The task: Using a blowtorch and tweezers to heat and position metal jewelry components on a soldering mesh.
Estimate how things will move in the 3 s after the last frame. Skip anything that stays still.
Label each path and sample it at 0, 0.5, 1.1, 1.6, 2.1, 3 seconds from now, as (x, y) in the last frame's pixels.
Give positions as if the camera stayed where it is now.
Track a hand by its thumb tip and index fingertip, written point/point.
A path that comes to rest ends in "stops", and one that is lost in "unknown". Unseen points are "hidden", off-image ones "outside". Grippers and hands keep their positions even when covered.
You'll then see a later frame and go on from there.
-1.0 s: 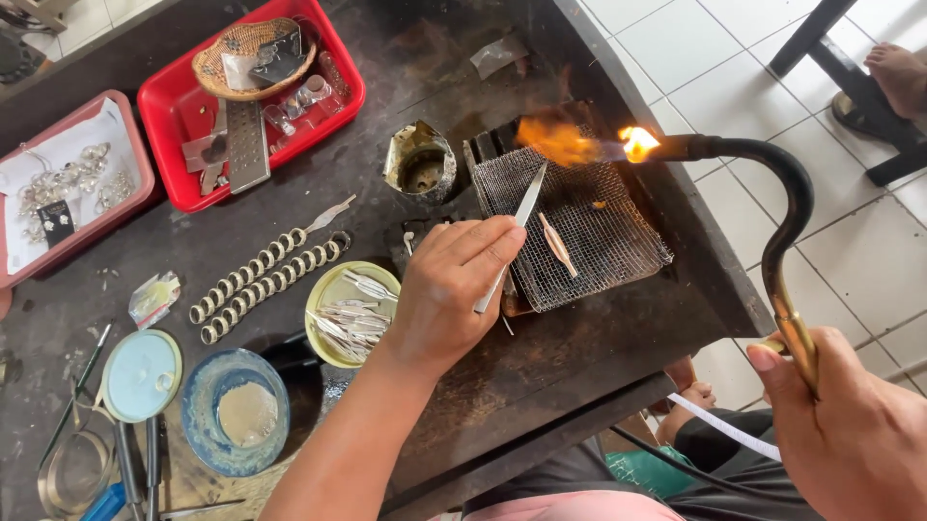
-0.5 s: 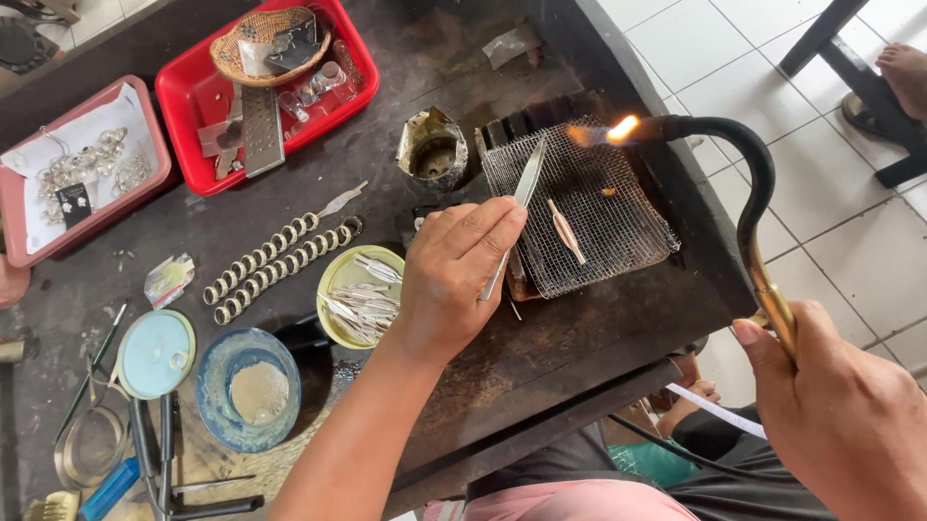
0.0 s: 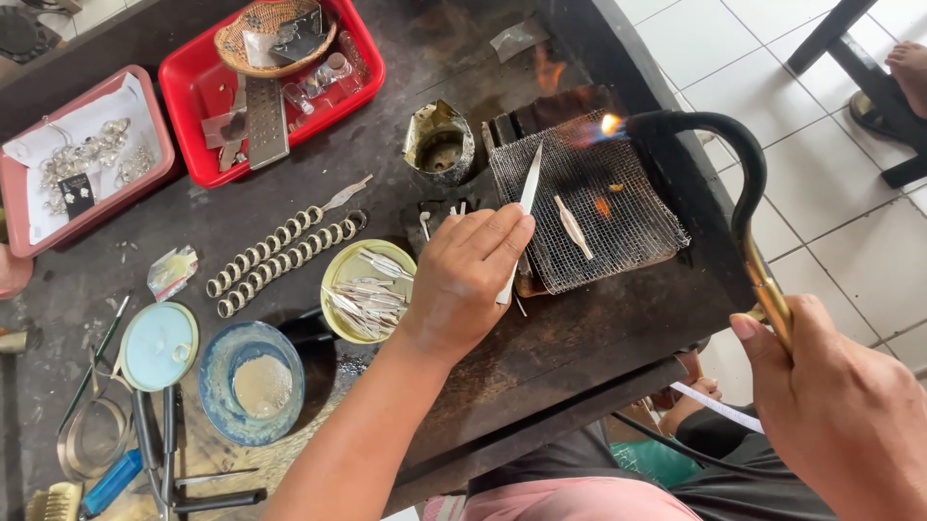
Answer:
curved black and brass blowtorch: (750, 195) (759, 183) (681, 208) (687, 217) (695, 198) (754, 191)
long metal tweezers: (521, 219) (514, 223) (474, 250) (476, 276) stops
left hand: (514, 239)/(529, 219) (503, 251)/(521, 224) (471, 273)/(481, 250) (477, 298)/(475, 282) (472, 302)/(469, 282) (474, 295)/(471, 278)
right hand: (747, 327)/(790, 343) (756, 318)/(794, 330) (699, 342)/(730, 336) (701, 349)/(736, 350) (701, 329)/(724, 323) (732, 323)/(760, 325)

